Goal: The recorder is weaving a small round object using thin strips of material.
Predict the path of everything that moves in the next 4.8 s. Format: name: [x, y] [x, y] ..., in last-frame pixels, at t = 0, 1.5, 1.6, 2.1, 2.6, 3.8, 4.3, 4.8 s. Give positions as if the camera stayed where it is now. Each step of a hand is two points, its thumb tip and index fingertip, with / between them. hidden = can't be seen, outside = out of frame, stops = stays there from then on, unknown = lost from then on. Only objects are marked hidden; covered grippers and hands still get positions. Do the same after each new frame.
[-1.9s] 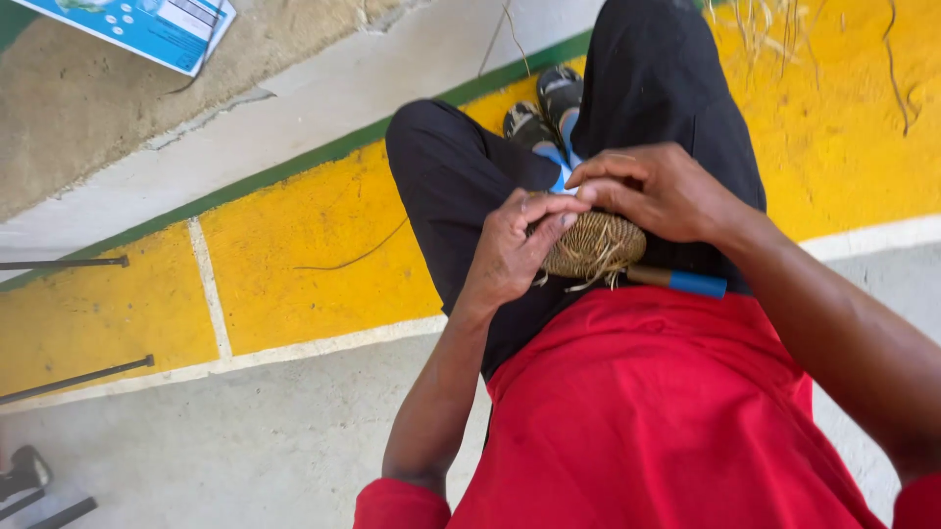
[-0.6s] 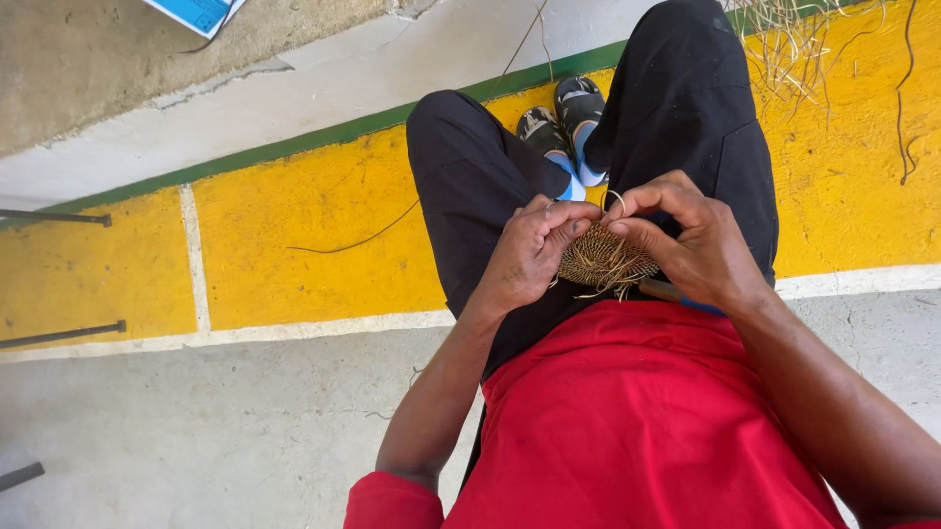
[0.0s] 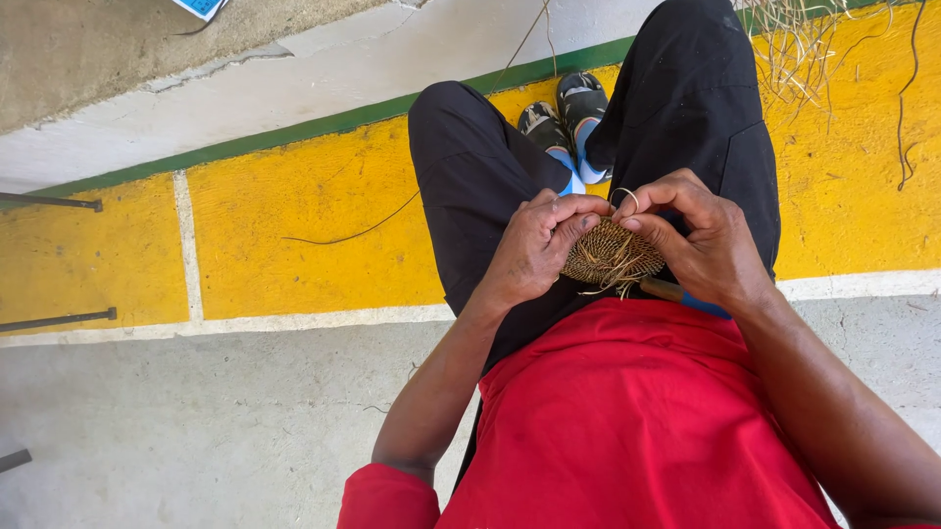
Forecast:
small round woven piece: [610, 251] [613, 260] [615, 263] [600, 247] [600, 253] [614, 280] [582, 269] [566, 260]
short pale weaving strip: [626, 195] [610, 217] [614, 173] [619, 209] [617, 203] [612, 218] [601, 242] [603, 242]
left hand: [598, 215]/[607, 205] [601, 234]/[598, 230] [607, 239]/[602, 231] [585, 209]/[597, 203] [589, 218]/[598, 209] [589, 286]/[605, 273] [571, 289]/[563, 272] [563, 304]/[553, 296]
right hand: [629, 223]/[630, 210] [609, 203]/[615, 209] [608, 194]/[621, 211] [657, 243]/[641, 225] [618, 229]/[621, 213] [628, 182]/[626, 177] [605, 294]/[611, 277] [596, 289]/[606, 275]

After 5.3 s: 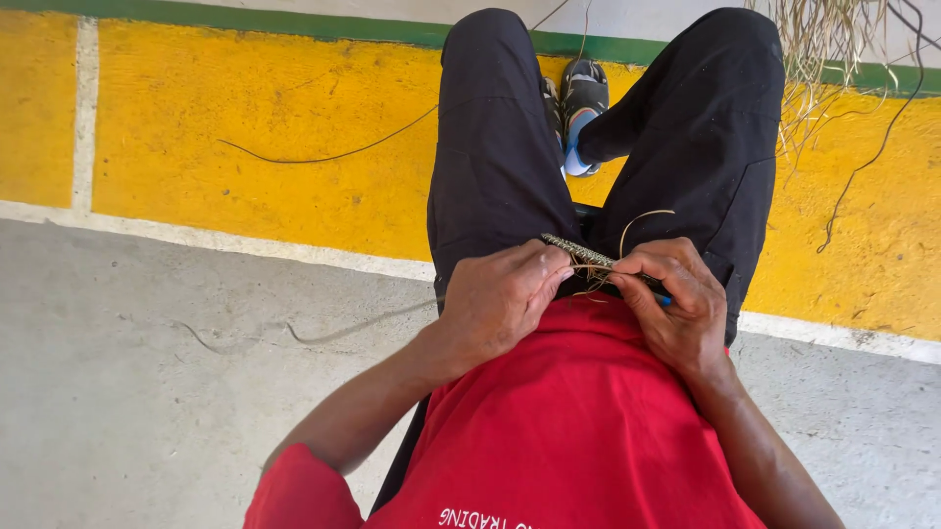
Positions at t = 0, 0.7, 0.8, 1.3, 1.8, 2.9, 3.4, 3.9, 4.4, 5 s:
small round woven piece: [584, 254] [592, 266] [597, 271] [603, 272] [603, 273] [594, 274] [595, 277] [597, 275] [606, 276] [620, 276]
short pale weaving strip: [635, 219] [641, 210] [636, 212] [627, 224] [672, 225] [596, 250] [592, 246] [588, 238] [595, 231] [604, 238]
left hand: [567, 273]/[564, 265] [565, 274]/[552, 268] [571, 271]/[561, 261] [584, 280]/[569, 270] [587, 293]/[574, 279] [586, 316]/[578, 290] [589, 315]/[581, 289] [585, 293]/[582, 278] [593, 284]/[597, 274] [596, 276]/[603, 261]
right hand: [610, 276]/[624, 263] [629, 275]/[621, 260] [630, 276]/[622, 262] [630, 282]/[622, 269] [617, 302]/[613, 273] [623, 296]/[621, 282] [620, 296]/[617, 282] [617, 295]/[610, 280] [615, 287]/[621, 273] [632, 253]/[624, 238]

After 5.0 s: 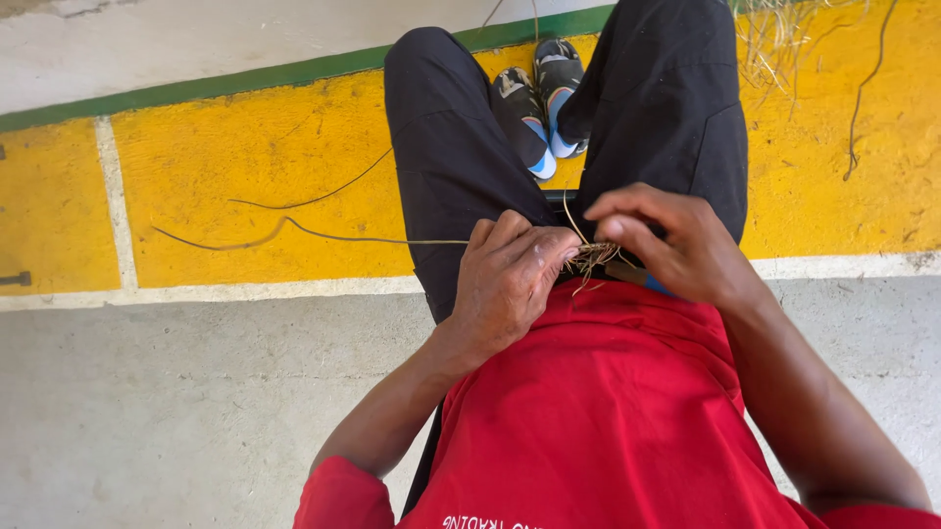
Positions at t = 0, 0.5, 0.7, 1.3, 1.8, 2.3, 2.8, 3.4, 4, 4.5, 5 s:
small round woven piece: [594, 253] [594, 242] [585, 238] [580, 232] [578, 236] [574, 239] [571, 239] [580, 237] [584, 226] [597, 225] [589, 235]
short pale weaving strip: [570, 217] [589, 177] [594, 210] [604, 195] [603, 198] [600, 201] [597, 204] [606, 203] [558, 177] [565, 194] [570, 202]
left hand: [571, 257]/[574, 241] [570, 242]/[578, 227] [560, 231]/[581, 206] [559, 216]/[584, 192] [569, 217]/[587, 192] [564, 214]/[586, 190] [563, 212]/[583, 192] [576, 213]/[578, 193] [573, 221]/[555, 203] [583, 232]/[566, 221] [589, 253]/[564, 212]
right hand: [607, 226]/[598, 213] [595, 196]/[601, 215] [614, 207]/[605, 207] [613, 218]/[615, 203] [594, 216]/[601, 204] [591, 210]/[598, 203] [583, 212]/[591, 205] [594, 216]/[602, 206] [648, 300]/[631, 258] [609, 273]/[606, 238] [606, 285]/[607, 238]

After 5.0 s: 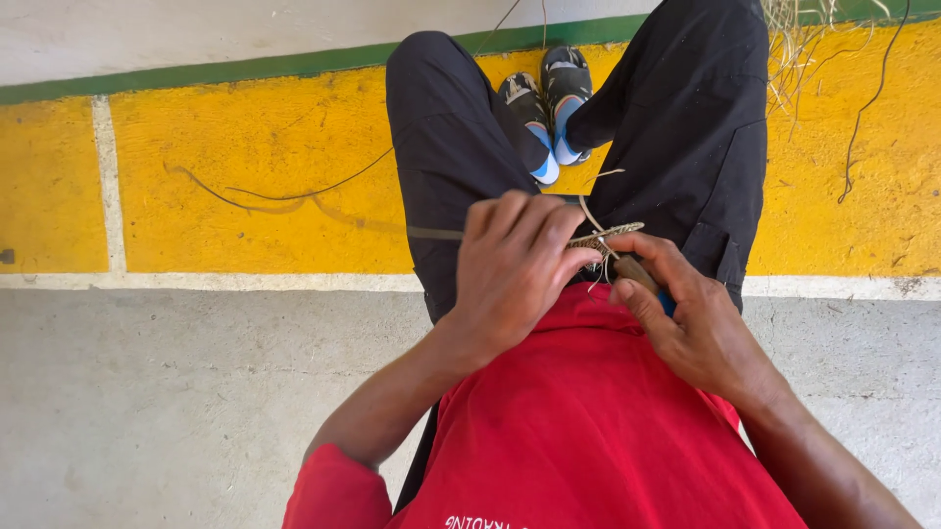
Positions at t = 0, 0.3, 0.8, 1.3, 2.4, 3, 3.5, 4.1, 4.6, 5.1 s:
blue-handled awl: [644, 281] [651, 266] [665, 283] [667, 286] [652, 299] [646, 298] [644, 296] [643, 295] [647, 297] [638, 288]
short pale weaving strip: [585, 203] [609, 166] [603, 173] [600, 184] [597, 195] [600, 195] [602, 187] [600, 184] [612, 182] [610, 175]
left hand: [600, 255]/[579, 212] [567, 249]/[538, 208] [600, 242]/[597, 227] [599, 251]/[594, 236] [599, 263]/[593, 244] [594, 260]/[593, 241] [595, 260]/[592, 237] [595, 259]/[591, 235] [599, 261]/[597, 237] [595, 259]/[598, 229]
right hand: [615, 288]/[617, 241] [629, 270]/[633, 227] [629, 295]/[625, 244] [629, 298]/[628, 250] [625, 305]/[619, 255] [619, 304]/[613, 250] [620, 303]/[612, 251] [620, 298]/[614, 251] [620, 302]/[613, 250] [616, 295]/[606, 244]

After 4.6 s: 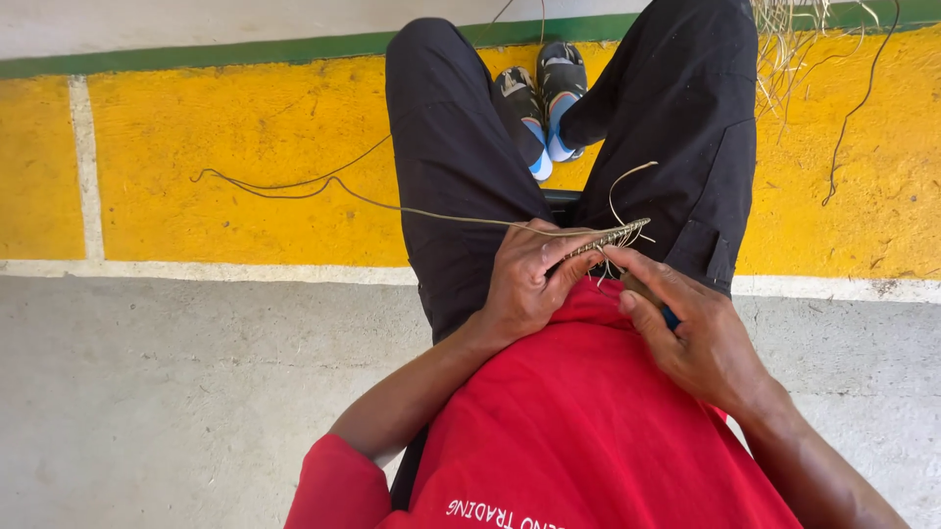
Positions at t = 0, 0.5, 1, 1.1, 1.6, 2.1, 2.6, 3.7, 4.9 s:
small round woven piece: [606, 238] [604, 235] [611, 238] [608, 236] [615, 232] [617, 233] [579, 216] [578, 257] [592, 242]
short pale weaving strip: [615, 182] [613, 174] [622, 181] [620, 174] [629, 172] [632, 174] [584, 122] [592, 241] hidden
left hand: [599, 261]/[599, 236] [596, 258]/[599, 229] [601, 270]/[605, 238] [600, 264]/[604, 229] [606, 267]/[613, 227] [599, 268]/[608, 228] [557, 216]/[557, 194] [561, 282]/[576, 268] [574, 234]/[607, 213]
right hand: [620, 302]/[614, 249] [616, 295]/[608, 244] [622, 291]/[610, 254] [621, 299]/[614, 245] [619, 295]/[616, 245] [615, 297]/[612, 249] [636, 312]/[634, 290] [600, 287]/[603, 267] [643, 225]/[631, 232]

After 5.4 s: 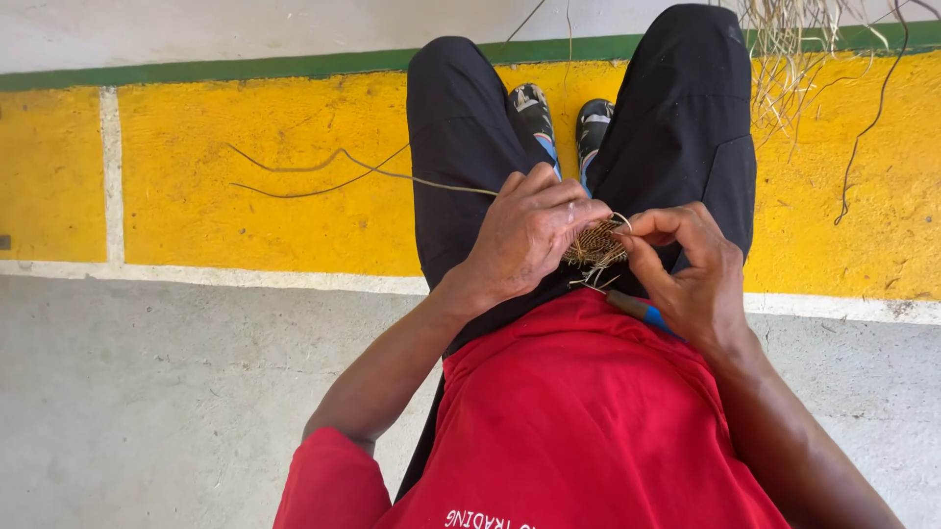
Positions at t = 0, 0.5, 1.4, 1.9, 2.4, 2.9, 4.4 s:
short pale weaving strip: [623, 220] [614, 219] [633, 249] [631, 231] [629, 222] [630, 217] hidden
right hand: [628, 240]/[636, 228] [610, 231]/[620, 225] [641, 284]/[634, 283] [629, 279]/[618, 255] [616, 257]/[634, 245] [619, 249]/[639, 238] [597, 268]/[614, 246]

